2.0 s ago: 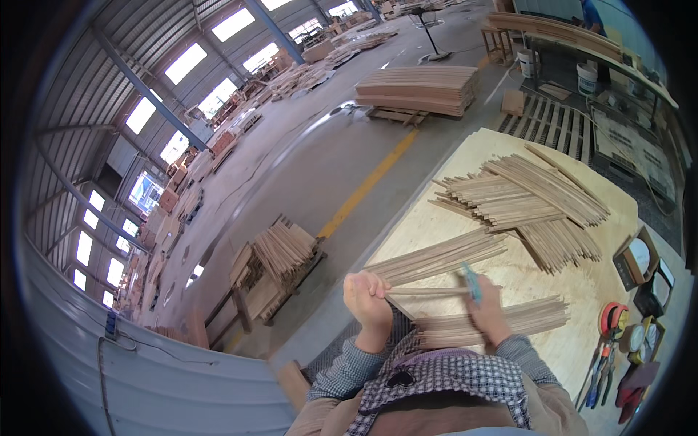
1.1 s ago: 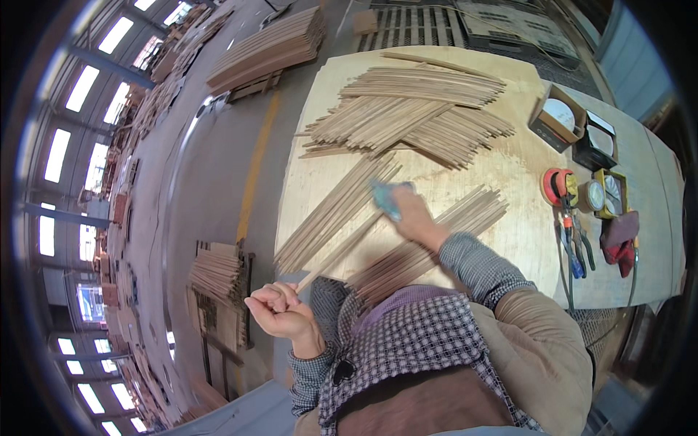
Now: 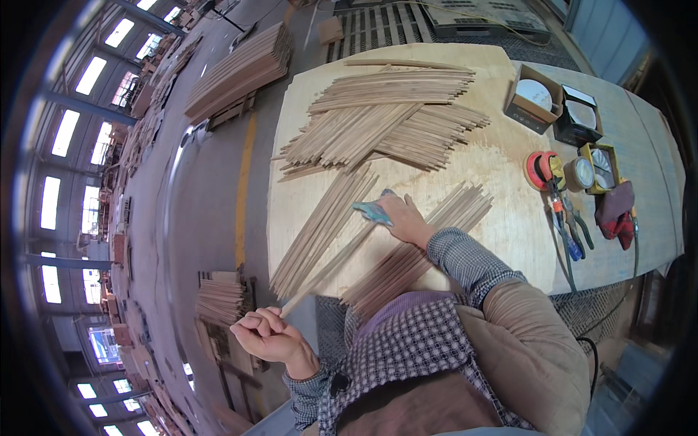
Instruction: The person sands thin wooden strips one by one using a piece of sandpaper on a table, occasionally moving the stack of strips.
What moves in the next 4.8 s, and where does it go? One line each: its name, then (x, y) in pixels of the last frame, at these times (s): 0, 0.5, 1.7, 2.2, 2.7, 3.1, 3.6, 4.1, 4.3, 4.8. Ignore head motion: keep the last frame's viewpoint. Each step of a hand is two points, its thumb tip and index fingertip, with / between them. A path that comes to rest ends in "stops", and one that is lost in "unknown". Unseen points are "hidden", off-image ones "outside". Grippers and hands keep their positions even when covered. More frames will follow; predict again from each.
blue-green sandpaper piece: (374, 211) (366, 212) (323, 225) (378, 232) (385, 215) (351, 265) (346, 270) (355, 246) (368, 228) (341, 268)
thin wooden strip: (330, 265) (323, 268) (304, 255) (325, 294) (304, 304) (316, 304) (320, 291) (341, 278) stops
left hand: (229, 329)/(256, 329) (232, 321)/(250, 324) (285, 306)/(240, 288) (319, 315)/(315, 310) (306, 319)/(304, 321) (318, 322)/(316, 323) (309, 329)/(304, 332) (305, 332)/(299, 332) (301, 330)/(298, 333) (298, 331)/(301, 340)
right hand: (378, 218)/(378, 207) (372, 220)/(372, 209) (327, 245)/(326, 237) (383, 216)/(377, 220) (388, 226)/(386, 208) (359, 273)/(343, 258) (359, 278)/(344, 264) (357, 259)/(356, 254) (365, 241)/(360, 237) (342, 275)/(341, 269)

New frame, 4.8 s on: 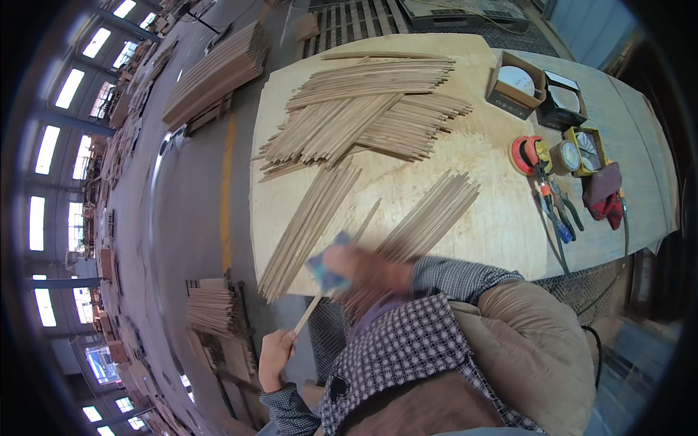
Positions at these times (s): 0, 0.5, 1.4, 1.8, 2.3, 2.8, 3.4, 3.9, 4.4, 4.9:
blue-green sandpaper piece: (330, 265) (326, 275) (425, 209) (428, 213) (378, 214) (388, 214) (362, 210) (316, 280) (350, 240) (328, 261)
thin wooden strip: (333, 274) (331, 274) (379, 239) (374, 234) (374, 234) hidden hidden hidden hidden hidden
thin wooden strip: hidden hidden hidden hidden hidden (315, 248) (339, 264) (320, 270) (327, 272) (316, 278)
left hand: (291, 333)/(295, 342) (289, 332)/(289, 341) (367, 293)/(364, 294) (298, 296)/(295, 295) (289, 287)/(285, 286) (289, 317)/(288, 320) (313, 324)/(308, 329) (296, 318)/(286, 332) (293, 317)/(283, 329) (292, 314)/(285, 323)
right hand: (332, 272)/(331, 266) (331, 272)/(328, 273) (432, 223)/(424, 203) (435, 223)/(426, 204) (392, 221)/(384, 210) (398, 225)/(393, 207) (368, 222)/(364, 201) (327, 292)/(319, 282) (361, 247)/(352, 233) (340, 271)/(326, 247)

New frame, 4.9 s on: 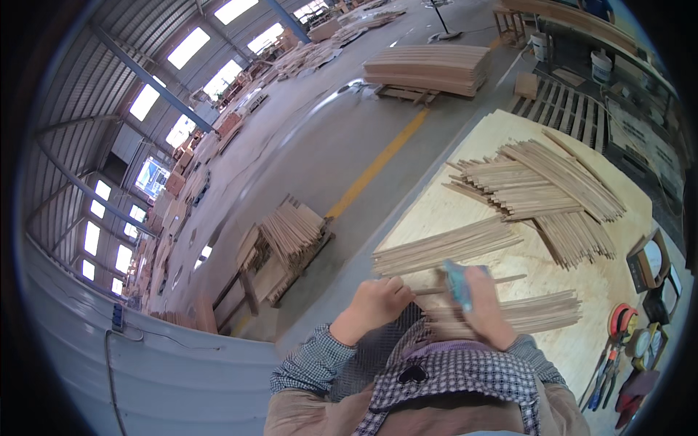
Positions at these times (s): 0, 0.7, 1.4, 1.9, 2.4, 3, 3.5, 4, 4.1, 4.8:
blue-green sandpaper piece: (458, 283) (509, 271) (470, 278) (505, 272) (501, 273) (522, 228) (550, 273) (513, 263) (500, 269) (512, 266)
thin wooden strip: (454, 288) (462, 286) (455, 289) (455, 288) (457, 287) (530, 226) (466, 288) (465, 290) (458, 292) (456, 294)
left hand: (410, 297)/(399, 298) (399, 297)/(392, 295) (391, 295)/(382, 291) (391, 294)/(381, 290) (391, 292)/(379, 290) (397, 281)/(390, 255) (401, 316)/(399, 307) (402, 314)/(399, 306) (398, 312)/(393, 307) (392, 313)/(386, 306)
right hand: (458, 297)/(467, 273) (503, 279)/(510, 268) (476, 284)/(478, 278) (504, 276)/(510, 267) (502, 274)/(505, 268) (527, 224)/(518, 216) (528, 276)/(531, 271) (514, 278)/(518, 258) (500, 278)/(498, 274) (513, 277)/(517, 266)

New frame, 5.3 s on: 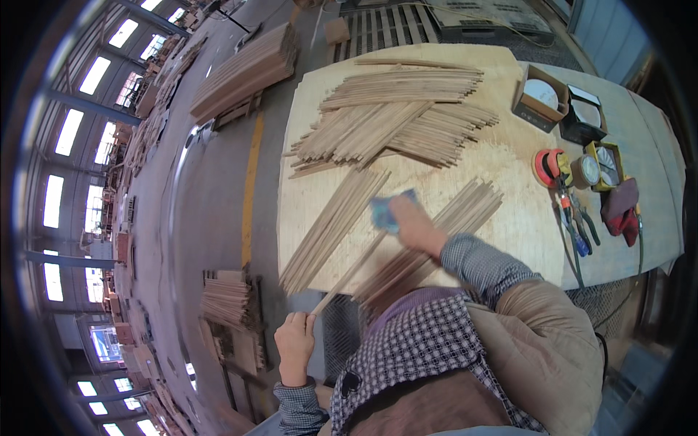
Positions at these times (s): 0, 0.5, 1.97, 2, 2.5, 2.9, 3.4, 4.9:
blue-green sandpaper piece: (390, 211) (367, 242) (385, 209) (385, 210) (361, 242) (384, 213) (447, 207) (422, 200)
thin wooden strip: (359, 264) (358, 266) (362, 260) (362, 260) (361, 264) (368, 260) (418, 242) hidden
left hand: (314, 318)/(307, 321) (317, 318)/(310, 312) (323, 318)/(320, 320) (324, 318)/(320, 320) (322, 315)/(325, 327) (328, 319)/(326, 321) (383, 289)/(378, 289) (320, 306)/(318, 307)
right hand: (390, 227)/(385, 213) (372, 246)/(365, 242) (389, 225)/(383, 207) (392, 219)/(387, 200) (365, 253)/(360, 244) (394, 221)/(386, 207) (459, 221)/(452, 194) (432, 216)/(429, 185)

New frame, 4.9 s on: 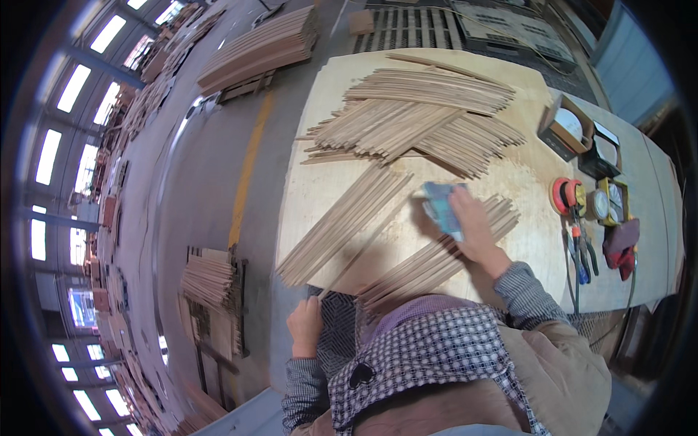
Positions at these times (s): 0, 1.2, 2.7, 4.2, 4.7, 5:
blue-green sandpaper piece: (443, 208) (370, 254) (411, 209) (391, 181) (418, 208) (405, 216)
thin wooden strip: (368, 244) (366, 257) (365, 264) (398, 185) (376, 262) (376, 263)
left hand: (318, 304)/(315, 305) (306, 302)/(303, 295) (319, 312)/(310, 306) (344, 299)/(322, 283) (332, 317)/(326, 307) (330, 317)/(322, 306)
right hand: (450, 226)/(453, 194) (368, 263)/(361, 257) (416, 223)/(418, 206) (401, 169)/(386, 165) (416, 221)/(421, 197) (412, 229)/(403, 217)

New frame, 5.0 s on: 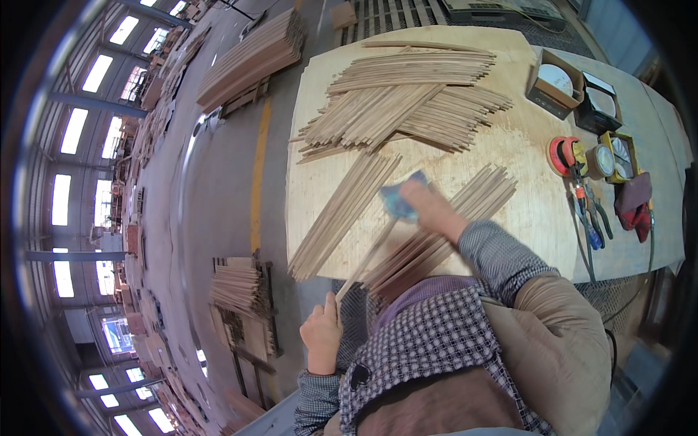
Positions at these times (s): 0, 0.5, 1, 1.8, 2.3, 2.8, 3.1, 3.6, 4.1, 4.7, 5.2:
blue-green sandpaper piece: (401, 198) (407, 185) (394, 204) (396, 201) (361, 253) (371, 236) (369, 249) (444, 193) (466, 189) (465, 178) (415, 195)
thin wooden strip: (376, 247) (373, 247) (370, 250) (367, 247) (371, 246) (371, 250) (377, 248) (410, 243) (430, 230) hidden hidden
left hand: (337, 303)/(329, 293) (335, 300)/(325, 306) (332, 305)/(323, 305) (325, 298)/(318, 300) (327, 301)/(322, 299) (330, 301)/(327, 308) (336, 303)/(335, 309) (366, 289)/(361, 293) (399, 263)/(395, 265) (311, 281)/(310, 283) (322, 297)/(321, 291)
right hand: (410, 210)/(399, 199) (411, 200)/(405, 185) (391, 218)/(383, 205) (392, 214)/(389, 210) (372, 249)/(366, 244) (375, 239)/(374, 238) (377, 255)/(368, 247) (459, 212)/(442, 181) (477, 206)/(468, 179) (472, 195)/(472, 165) (427, 212)/(419, 182)

